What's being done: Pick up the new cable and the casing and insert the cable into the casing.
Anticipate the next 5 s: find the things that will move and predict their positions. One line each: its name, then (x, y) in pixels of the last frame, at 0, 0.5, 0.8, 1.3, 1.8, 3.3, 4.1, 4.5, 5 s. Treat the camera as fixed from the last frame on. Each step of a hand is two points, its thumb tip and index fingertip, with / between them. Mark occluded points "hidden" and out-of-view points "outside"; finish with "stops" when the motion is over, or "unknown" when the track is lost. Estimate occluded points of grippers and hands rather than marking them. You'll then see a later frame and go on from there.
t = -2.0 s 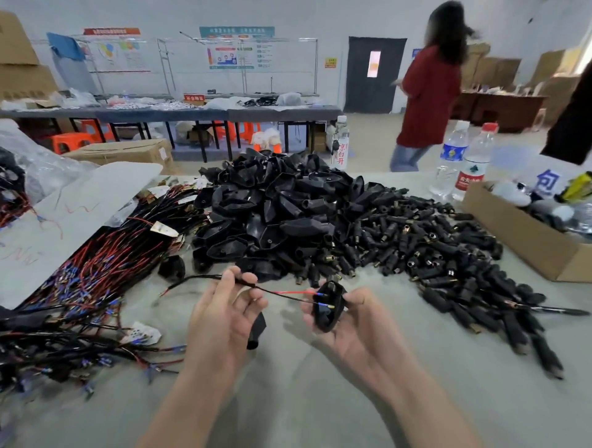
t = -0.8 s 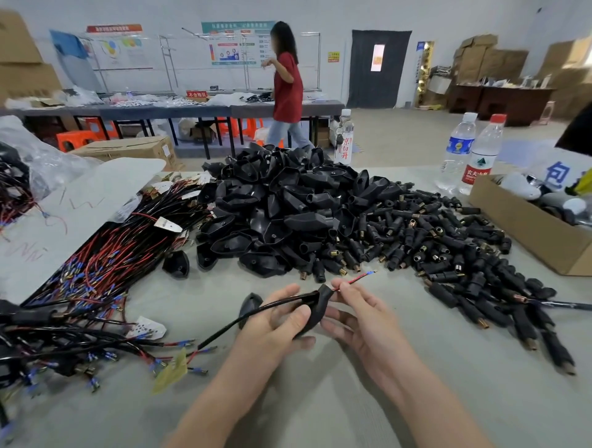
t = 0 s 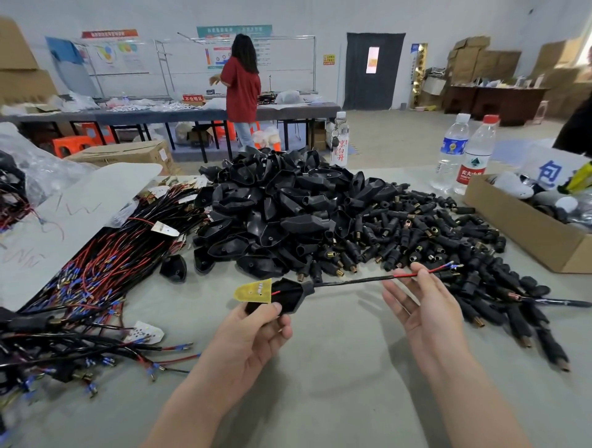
black cable with red lead and LED board: (347, 282) (343, 288) (352, 287) (314, 280) (302, 291) (228, 348) (243, 354) (235, 353) (233, 355)
black teardrop plastic casing: (282, 297) (277, 299) (279, 300) (224, 293) (207, 293) (160, 323) (174, 325) stops
black rubber stem with brass thread: hidden hidden hidden hidden hidden (344, 283) (364, 285) stops
left hand: (284, 308)/(278, 304) (268, 295)/(276, 287) (272, 296)/(279, 285) (207, 288)/(214, 282) (297, 309)/(297, 280) (301, 312)/(300, 319) (303, 313)/(305, 321) (292, 307)/(296, 311) (286, 303)/(290, 305)
right hand: (420, 269)/(408, 264) (337, 277)/(326, 279) (332, 289)/(321, 284) (390, 274)/(362, 270) (350, 277)/(334, 274) (343, 287)/(336, 291) (359, 286)/(349, 287) (362, 286)/(346, 286) (362, 292)/(344, 296)

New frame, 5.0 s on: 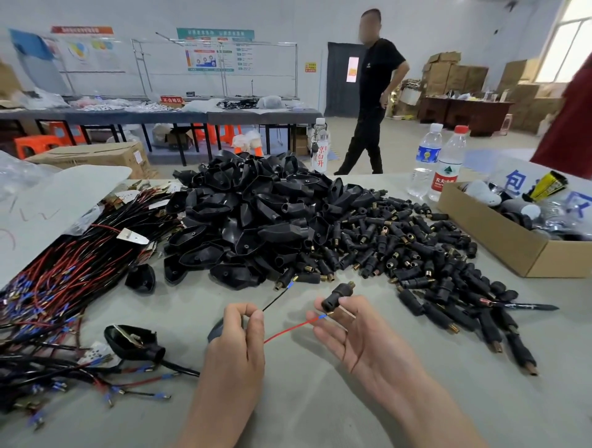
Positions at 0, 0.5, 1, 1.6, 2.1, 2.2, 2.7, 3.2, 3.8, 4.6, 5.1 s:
black cable with red lead and LED board: (199, 374) (197, 375) (193, 374) (206, 369) (217, 363) (217, 362) (220, 365) (219, 365) (205, 363) (209, 359) (213, 362)
black teardrop plastic casing: (132, 343) (131, 344) (129, 343) (129, 344) (147, 351) (149, 351) (155, 353) (152, 352) (142, 351) stops
black rubber stem with brass thread: (338, 297) (339, 297) (338, 295) (304, 326) (324, 312) (326, 311) (327, 314) (326, 314) (317, 315) (311, 314) (308, 318)
left hand: (258, 315)/(262, 318) (256, 314)/(261, 316) (253, 314)/(256, 314) (265, 314)/(273, 322) (286, 328)/(284, 344) (289, 330)/(285, 353) (296, 347)/(287, 375) (295, 343)/(284, 365) (276, 318)/(277, 330) (281, 322)/(284, 328) (292, 335)/(292, 321)
right hand: (336, 302)/(318, 307) (338, 300)/(318, 301) (328, 305)/(323, 298) (313, 306)/(290, 310) (337, 295)/(314, 291) (337, 295)/(315, 290) (337, 295)/(313, 289) (338, 293)/(313, 289) (335, 297)/(307, 295) (330, 299)/(302, 296) (325, 295)/(297, 291)

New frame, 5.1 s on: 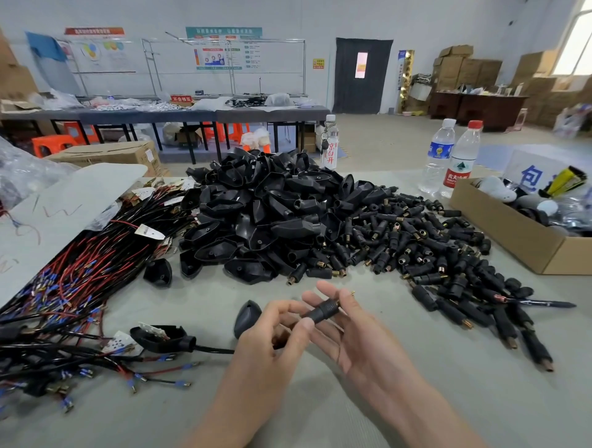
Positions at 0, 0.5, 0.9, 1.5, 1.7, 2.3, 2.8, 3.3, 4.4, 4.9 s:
black cable with red lead and LED board: (232, 352) (283, 335) (289, 322) (302, 319) (297, 328) (340, 300) (351, 297) (360, 293) (358, 292) (363, 293)
black teardrop plastic casing: (162, 339) (170, 340) (178, 342) (191, 344) (194, 351) (199, 352) (267, 339) (276, 329) (277, 338) (273, 337)
black rubber stem with brass thread: (323, 311) (311, 320) (324, 305) (341, 301) (317, 317) (321, 310) (314, 313) (332, 304) (322, 312) (314, 318)
left hand: (308, 327)/(307, 313) (306, 332)/(307, 320) (299, 325)/(301, 321) (288, 325)/(289, 327) (297, 330)/(297, 333) (287, 328)/(287, 326) (291, 331)/(288, 317) (290, 336)/(287, 303) (298, 348)/(295, 304) (297, 345)/(275, 332)
right hand: (340, 289)/(312, 285) (363, 279)/(335, 281) (374, 280)/(349, 278) (363, 288)/(340, 282) (333, 300)/(314, 302) (338, 294)/(321, 291) (332, 295)/(314, 294) (355, 287)/(335, 287) (336, 310)/(330, 283) (329, 319)/(318, 289)

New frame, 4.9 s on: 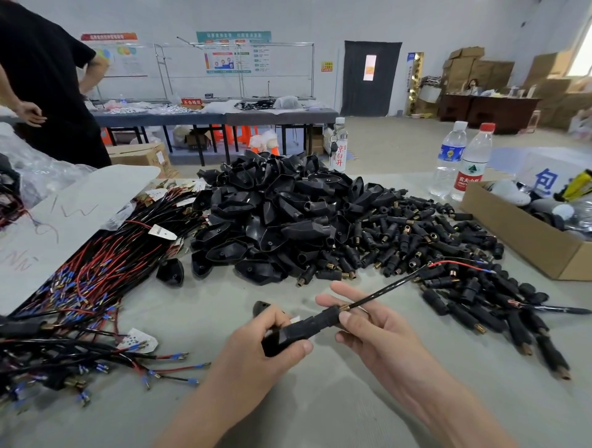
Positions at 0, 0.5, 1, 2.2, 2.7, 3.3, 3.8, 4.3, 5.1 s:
black cable with red lead and LED board: (375, 296) (373, 299) (381, 296) outside hidden hidden hidden hidden hidden
black teardrop plastic casing: (285, 337) (287, 341) (288, 342) outside hidden hidden hidden hidden hidden
black rubber stem with brass thread: (326, 320) (323, 325) (323, 323) outside hidden hidden hidden hidden hidden
black teardrop plastic casing: (261, 309) (261, 309) (261, 309) (261, 309) (259, 328) (271, 316) (303, 276) (302, 272) (353, 292)
black cable with red lead and LED board: hidden hidden hidden hidden hidden hidden (138, 239) (164, 161) (225, 293)
left hand: (308, 346)/(286, 333) (315, 348)/(296, 340) (316, 348)/(302, 345) outside (185, 336)/(190, 309) (113, 255)/(111, 255) (138, 241)/(130, 257) (158, 141)/(163, 147) (246, 290)/(243, 287)
right hand: (341, 321)/(329, 291) (341, 314)/(323, 298) (346, 311)/(340, 302) (40, 342)/(25, 344) (264, 315)/(245, 302) (256, 321)/(260, 292) (306, 267)/(303, 253) (307, 266)/(296, 256) (366, 283)/(340, 283)

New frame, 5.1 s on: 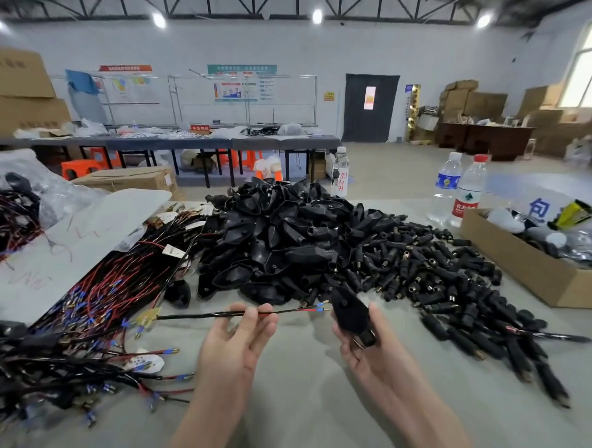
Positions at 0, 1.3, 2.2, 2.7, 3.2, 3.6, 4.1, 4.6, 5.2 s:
black teardrop plastic casing: (352, 315) (311, 332) (302, 323) (291, 325) (279, 316) (272, 319) (282, 327) (282, 329) (286, 331)
black cable with red lead and LED board: (231, 314) (226, 315) (235, 326) (246, 330) (279, 314) (308, 307) (324, 315) (341, 314) (338, 316)
left hand: (251, 311)/(248, 309) (266, 317)/(264, 313) (282, 318)/(280, 305) (286, 327)/(288, 309) (267, 312)/(275, 307) (265, 317)/(268, 319) (282, 331)/(285, 328) (283, 335)/(280, 330) (283, 336)/(283, 327)
right hand: (365, 306)/(340, 306) (328, 329)/(310, 322) (339, 320)/(324, 320) (342, 318)/(335, 323) (384, 308)/(380, 302) (408, 304)/(409, 298) (424, 303)/(429, 299) (447, 299)/(433, 299) (354, 309)/(347, 312)

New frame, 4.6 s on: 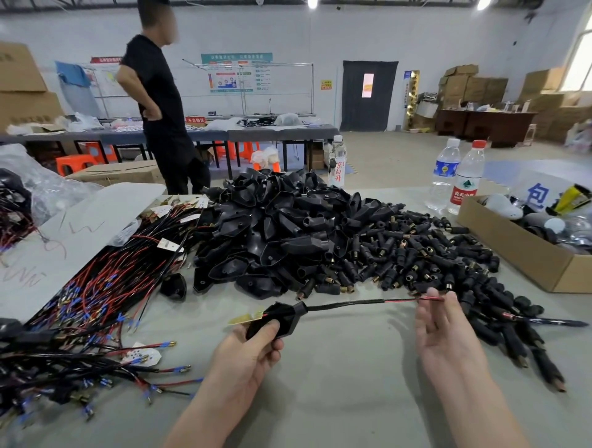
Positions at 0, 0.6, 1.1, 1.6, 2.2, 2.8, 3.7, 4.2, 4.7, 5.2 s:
black teardrop plastic casing: (278, 321) (282, 322) (274, 318) (267, 319) (243, 316) (247, 318) (232, 322) (186, 359) (176, 361) (175, 361)
black cable with red lead and LED board: (338, 305) (334, 306) (339, 305) (341, 310) (326, 303) (335, 304) (319, 315) (250, 359) (237, 377) (237, 378)
black rubber stem with brass thread: (431, 314) (431, 314) (431, 314) (431, 314) (431, 314) (431, 314) (431, 314) (431, 314) (422, 309) (388, 315)
left hand: (279, 326)/(276, 321) (279, 328)/(279, 319) (263, 332)/(272, 314) (248, 331)/(262, 305) (234, 302)/(239, 301) (230, 311)/(233, 302) (204, 316)/(214, 305) (319, 338)/(321, 325) (304, 336)/(306, 339) (307, 336)/(302, 351)
right hand: (444, 287)/(430, 287) (351, 299)/(343, 302) (372, 296)/(372, 288) (404, 291)/(395, 286) (389, 291)/(382, 285) (404, 287)/(397, 286) (390, 292)/(376, 293) (334, 305)/(324, 309) (408, 305)/(408, 288) (382, 320)/(379, 298)

